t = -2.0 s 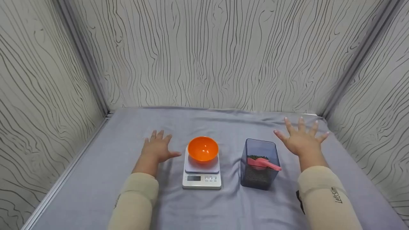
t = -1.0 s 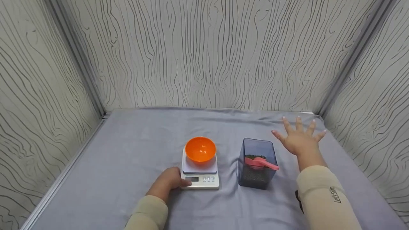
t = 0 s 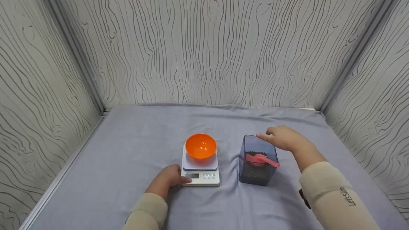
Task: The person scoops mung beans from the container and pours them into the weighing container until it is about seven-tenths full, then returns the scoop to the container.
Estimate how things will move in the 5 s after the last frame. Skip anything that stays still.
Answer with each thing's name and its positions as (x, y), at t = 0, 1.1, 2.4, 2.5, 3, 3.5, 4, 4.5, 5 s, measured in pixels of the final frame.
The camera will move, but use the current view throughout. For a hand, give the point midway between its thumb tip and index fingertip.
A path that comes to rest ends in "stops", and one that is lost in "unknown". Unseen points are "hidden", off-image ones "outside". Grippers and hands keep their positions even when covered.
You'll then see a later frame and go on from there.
pink plastic scoop: (261, 159) (259, 157) (257, 159) (257, 159) (253, 159) (255, 159) (259, 157) (260, 155) (264, 153)
right hand: (266, 143) (274, 163) (270, 160) (269, 162) (261, 163) (265, 164) (269, 164) (272, 161) (276, 160)

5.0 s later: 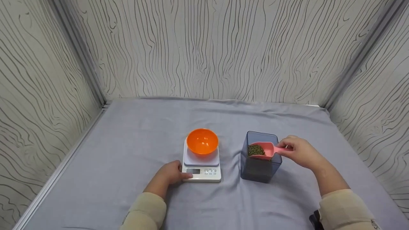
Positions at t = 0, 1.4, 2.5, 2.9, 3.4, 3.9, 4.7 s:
pink plastic scoop: (267, 150) (266, 139) (220, 139) (220, 137) (219, 137) (222, 135) (240, 128)
right hand: (280, 158) (280, 149) (236, 147) (233, 143) (233, 141) (236, 142) (255, 136)

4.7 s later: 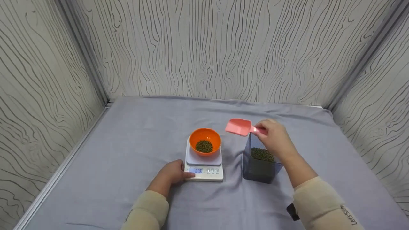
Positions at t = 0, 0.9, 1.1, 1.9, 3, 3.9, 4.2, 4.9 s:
pink plastic scoop: (243, 128) (273, 135) (273, 139) (263, 154) (258, 154) (265, 151) (268, 151) (273, 150)
right hand: (258, 136) (289, 144) (290, 146) (278, 157) (269, 160) (278, 157) (282, 158) (288, 158)

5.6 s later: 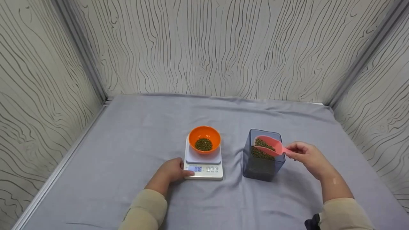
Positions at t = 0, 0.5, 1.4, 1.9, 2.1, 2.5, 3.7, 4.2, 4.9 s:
pink plastic scoop: (273, 146) (274, 140) (231, 135) (223, 137) (221, 137) (222, 136) (259, 129) (270, 146) (268, 153)
right hand: (289, 156) (289, 150) (245, 144) (237, 144) (236, 143) (236, 143) (275, 138) (288, 150) (279, 154)

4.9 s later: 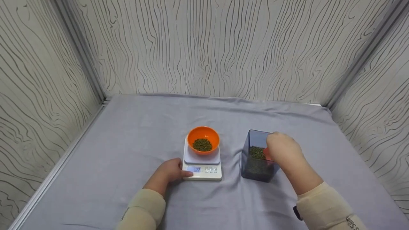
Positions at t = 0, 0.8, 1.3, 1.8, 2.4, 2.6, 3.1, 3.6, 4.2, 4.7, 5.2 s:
pink plastic scoop: (267, 153) (260, 154) (259, 153) (260, 151) (266, 151) (267, 150) (271, 149) (271, 147) (272, 144) (271, 142) (254, 138)
right hand: (277, 155) (271, 158) (269, 159) (272, 156) (279, 157) (280, 156) (285, 156) (286, 156) (287, 157) (285, 152) (269, 147)

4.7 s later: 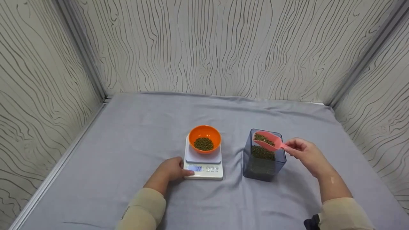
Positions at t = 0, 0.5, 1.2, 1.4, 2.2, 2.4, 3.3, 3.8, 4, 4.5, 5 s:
pink plastic scoop: (273, 142) (256, 137) (224, 135) (221, 137) (223, 136) (225, 135) (264, 132) (270, 147) (269, 150) (265, 149) (262, 152)
right hand: (287, 152) (271, 146) (238, 143) (234, 142) (238, 143) (239, 141) (281, 141) (286, 150) (281, 152) (276, 153) (274, 157)

